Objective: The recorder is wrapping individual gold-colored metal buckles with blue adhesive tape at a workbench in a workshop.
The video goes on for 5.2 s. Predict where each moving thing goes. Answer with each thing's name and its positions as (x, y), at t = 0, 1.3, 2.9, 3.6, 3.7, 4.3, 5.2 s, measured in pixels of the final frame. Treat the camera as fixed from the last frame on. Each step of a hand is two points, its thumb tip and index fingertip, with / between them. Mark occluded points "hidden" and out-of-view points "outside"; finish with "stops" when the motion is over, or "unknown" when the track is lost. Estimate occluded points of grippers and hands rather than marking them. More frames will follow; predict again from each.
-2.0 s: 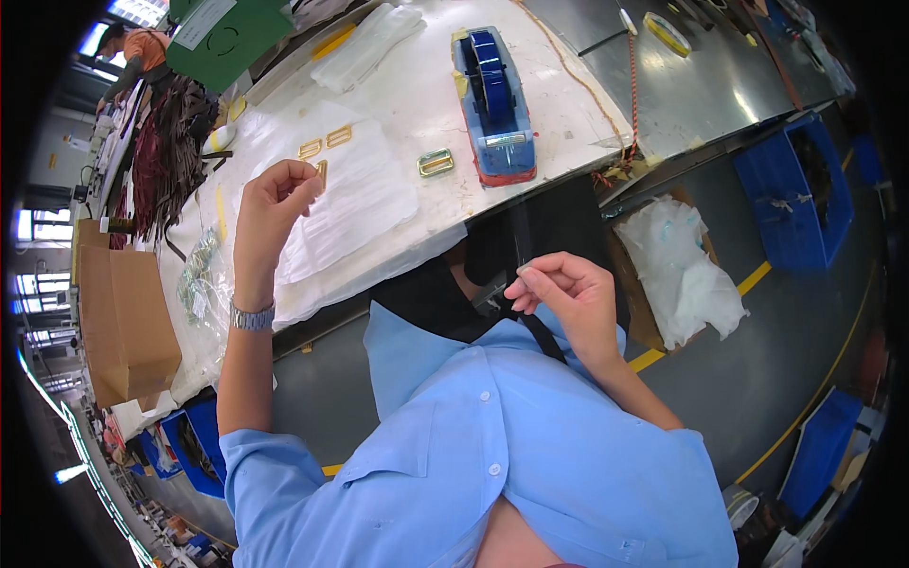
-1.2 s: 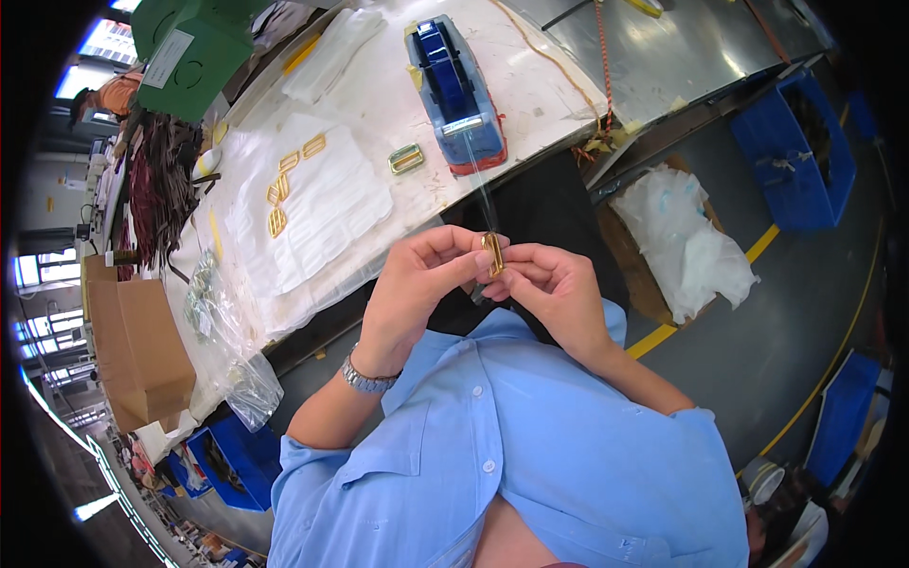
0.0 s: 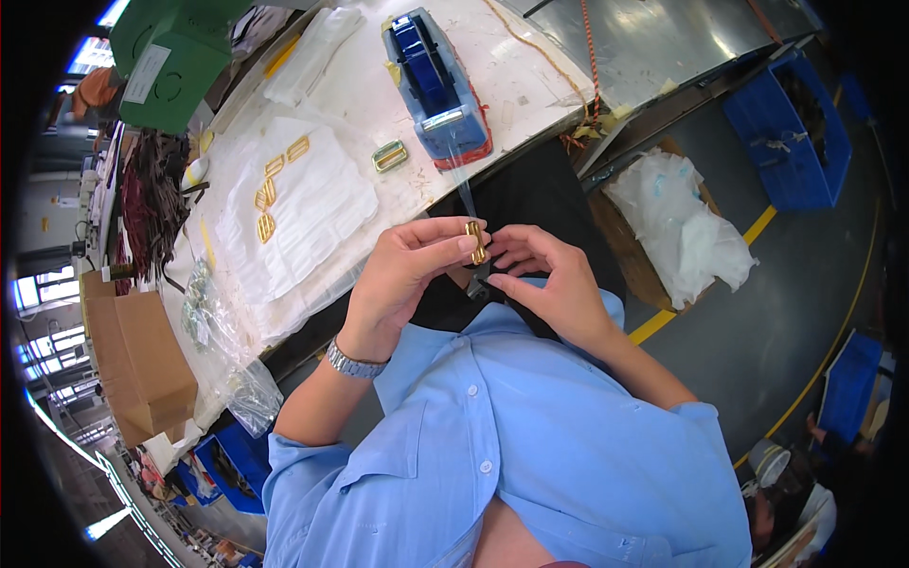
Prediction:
gold metal buckle: (476, 243) (476, 216) (455, 166) (485, 220) (487, 226) (441, 245) (391, 154)
strip of blue tape: (466, 196) (469, 187) (448, 150) hidden hidden hidden hidden
left hand: (465, 240)/(476, 223) (475, 237)/(469, 220) (436, 167)/(436, 176) (473, 231)/(473, 199) (472, 237)/(473, 205) (428, 262)/(424, 229) (389, 170)/(375, 149)
right hand: (495, 282)/(495, 239) (470, 228)/(466, 207) (450, 189)/(454, 152) (489, 224)/(487, 212) (496, 235)/(494, 217) (466, 267)/(449, 231) (455, 113)/(462, 112)

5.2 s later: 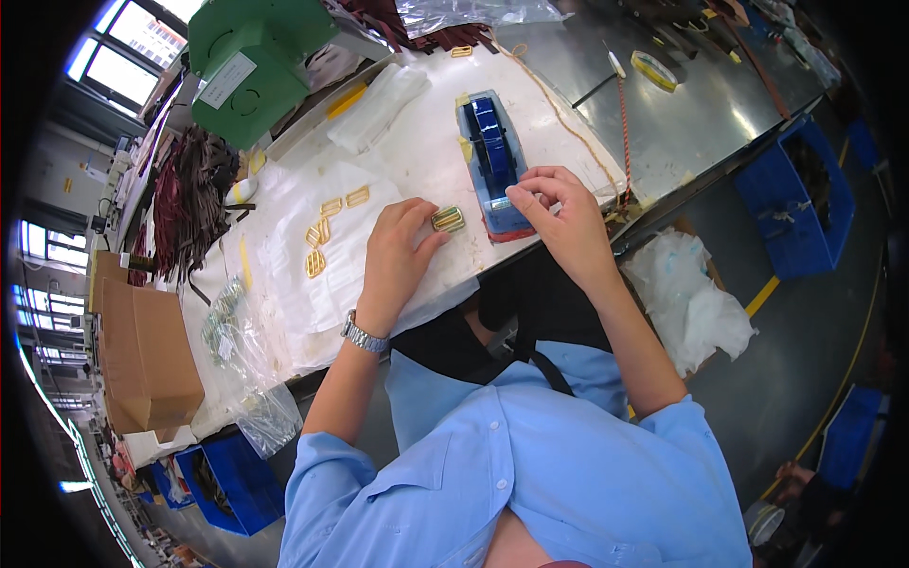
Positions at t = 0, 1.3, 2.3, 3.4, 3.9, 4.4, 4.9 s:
gold metal buckle: (315, 258) (316, 261) (497, 326) (520, 321) (518, 317) (520, 303) (522, 293)
strip of blue tape: (501, 197) (537, 288) (525, 289) (517, 279) (515, 268) stops
left hand: (443, 233)/(433, 212) (312, 250)/(307, 249) (486, 332)/(490, 325) (514, 313)/(519, 318) (504, 307)/(515, 313) (504, 306)/(508, 308) (516, 311)/(518, 303)
right hand: (513, 193)/(516, 192) (547, 331)/(545, 334) (534, 331)/(531, 331) (529, 345)/(535, 329) (519, 339)/(521, 283) (514, 327)/(518, 293) (517, 309)/(516, 297)

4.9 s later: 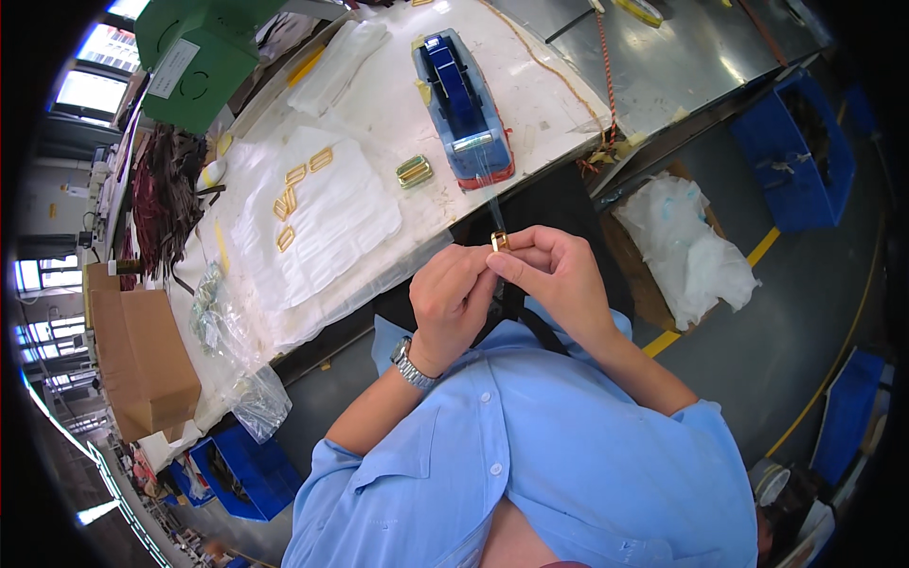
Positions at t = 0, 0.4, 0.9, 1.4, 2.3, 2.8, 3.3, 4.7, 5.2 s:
gold metal buckle: (500, 243) (493, 218) (486, 214) (486, 196) (488, 198) (490, 200) (485, 194) (489, 180) (502, 206)
strip of blue tape: (494, 213) (486, 190) (483, 185) (481, 180) (484, 179) (488, 180) (484, 176) (482, 162) hidden
left hand: (496, 263)/(496, 255) (483, 217)/(485, 233) (483, 205)/(469, 227) (476, 229)/(475, 216) (450, 203)/(455, 174) (488, 231)/(480, 194) (483, 226)/(470, 205) (478, 182)/(482, 186) (499, 228)/(503, 231)
right hand: (497, 262)/(496, 248) (495, 253)/(487, 252) (482, 241)/(477, 186) (477, 214)/(478, 193) (486, 220)/(480, 191) (486, 214)/(477, 195) (483, 206)/(476, 198) (488, 195)/(489, 175) (508, 232)/(504, 211)

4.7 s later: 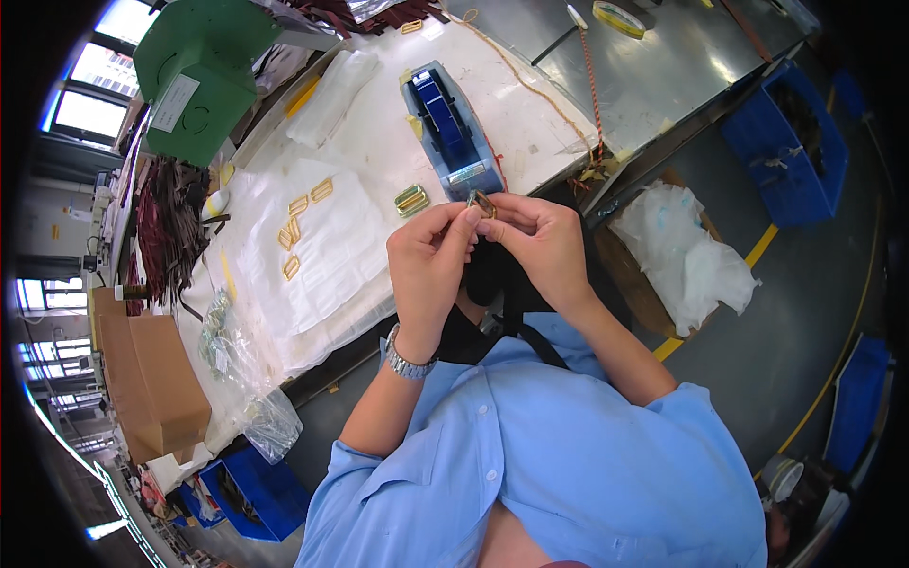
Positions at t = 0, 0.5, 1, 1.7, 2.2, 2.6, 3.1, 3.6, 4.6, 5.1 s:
gold metal buckle: (481, 206) (496, 231) (487, 284) (466, 328) (466, 303) (408, 203) stops
strip of blue tape: hidden hidden hidden hidden hidden hidden hidden (472, 163) (507, 254) (511, 245)
left hand: (471, 210)/(476, 212) (494, 253)/(498, 254) (477, 290)/(482, 265) (461, 335)/(459, 310) (464, 316)/(456, 288) (410, 220)/(397, 194) (401, 210)/(388, 182) (445, 146)/(448, 120) (412, 187)/(412, 161) (286, 266)/(284, 265)
right hand: (482, 221)/(482, 201) (502, 255)/(498, 235) (497, 299)/(492, 259) (476, 311)/(476, 316) (472, 288)/(473, 295) (498, 258)/(485, 254) (536, 176)/(521, 170) (471, 159)/(476, 164) (523, 305)/(527, 306) (525, 294)/(525, 299)

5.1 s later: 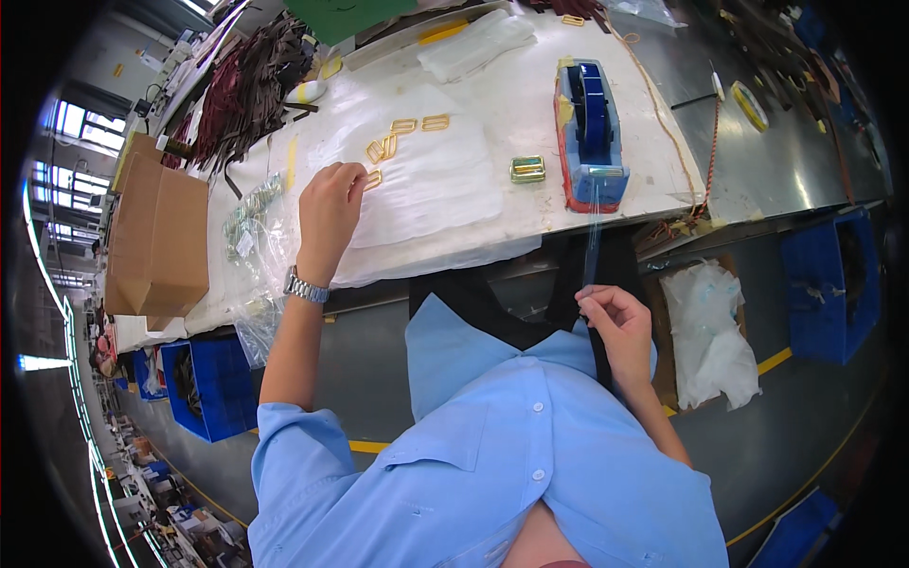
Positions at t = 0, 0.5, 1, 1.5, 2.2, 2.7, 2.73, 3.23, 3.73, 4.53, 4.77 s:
gold metal buckle: (371, 180) (408, 186) (568, 308) (567, 298) (570, 296) (573, 282) (573, 279) (580, 269) (573, 247) (581, 227) (581, 232)
strip of blue tape: (591, 253) (576, 273) (576, 259) (575, 251) (578, 244) (579, 238) (579, 237) (582, 236) (578, 217) (585, 209) (586, 211)
left hand: (364, 176)/(362, 175) (400, 197)/(402, 195) (570, 317)/(572, 313) (562, 296)/(563, 294) (564, 286)/(566, 293) (569, 264)/(572, 281) (569, 264)/(573, 280) (571, 285)/(580, 277) (575, 236)/(570, 249) (565, 220)/(560, 225) (572, 255)/(579, 243)
right hand: (584, 302)/(582, 307) (574, 316)/(567, 315) (573, 323)/(567, 314) (574, 326)/(572, 305) (570, 314)/(592, 278) (564, 305)/(580, 259) (565, 302)/(580, 259) (581, 280)/(573, 262) (574, 274)/(563, 260) (573, 248)/(576, 207) (578, 244)/(575, 211)

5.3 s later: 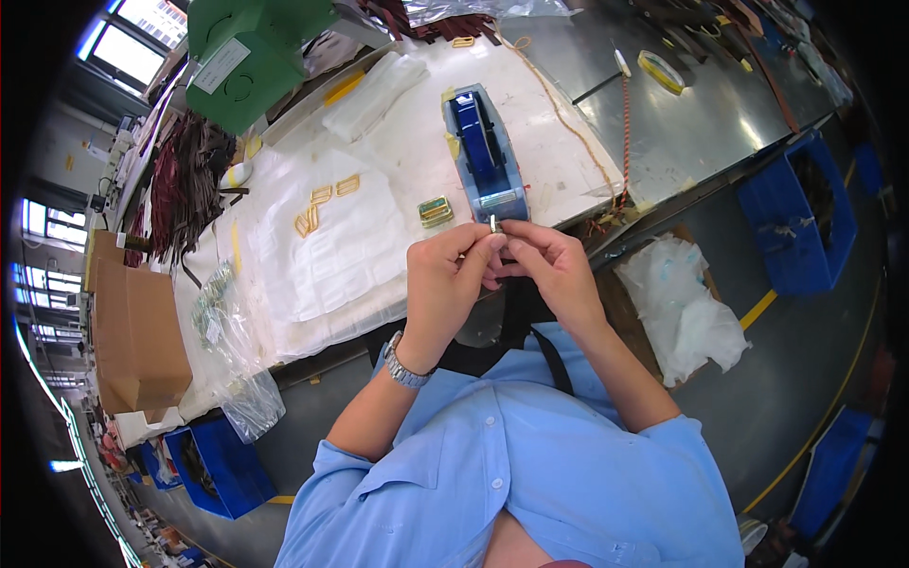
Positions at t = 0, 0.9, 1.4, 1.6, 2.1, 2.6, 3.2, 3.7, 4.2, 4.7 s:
gold metal buckle: (494, 229) (503, 311) (489, 339) (492, 358) (461, 363) (450, 378) (471, 364) (475, 340) (459, 343) (467, 319)
left hand: (496, 237)/(500, 241) (489, 323)/(491, 316) (476, 329)/(482, 334) (481, 343)/(487, 349) (451, 368)/(456, 361) (441, 380)/(444, 373) (465, 377)/(465, 366) (469, 358)/(464, 350) (449, 358)/(448, 349) (460, 338)/(454, 303)
right hand: (507, 242)/(496, 225) (511, 334)/(513, 302) (492, 355)/(490, 329) (497, 356)/(494, 346) (476, 367)/(478, 361) (462, 388)/(460, 385) (482, 373)/(489, 367) (488, 361)/(488, 346) (479, 350)/(469, 322) (478, 312)/(471, 323)

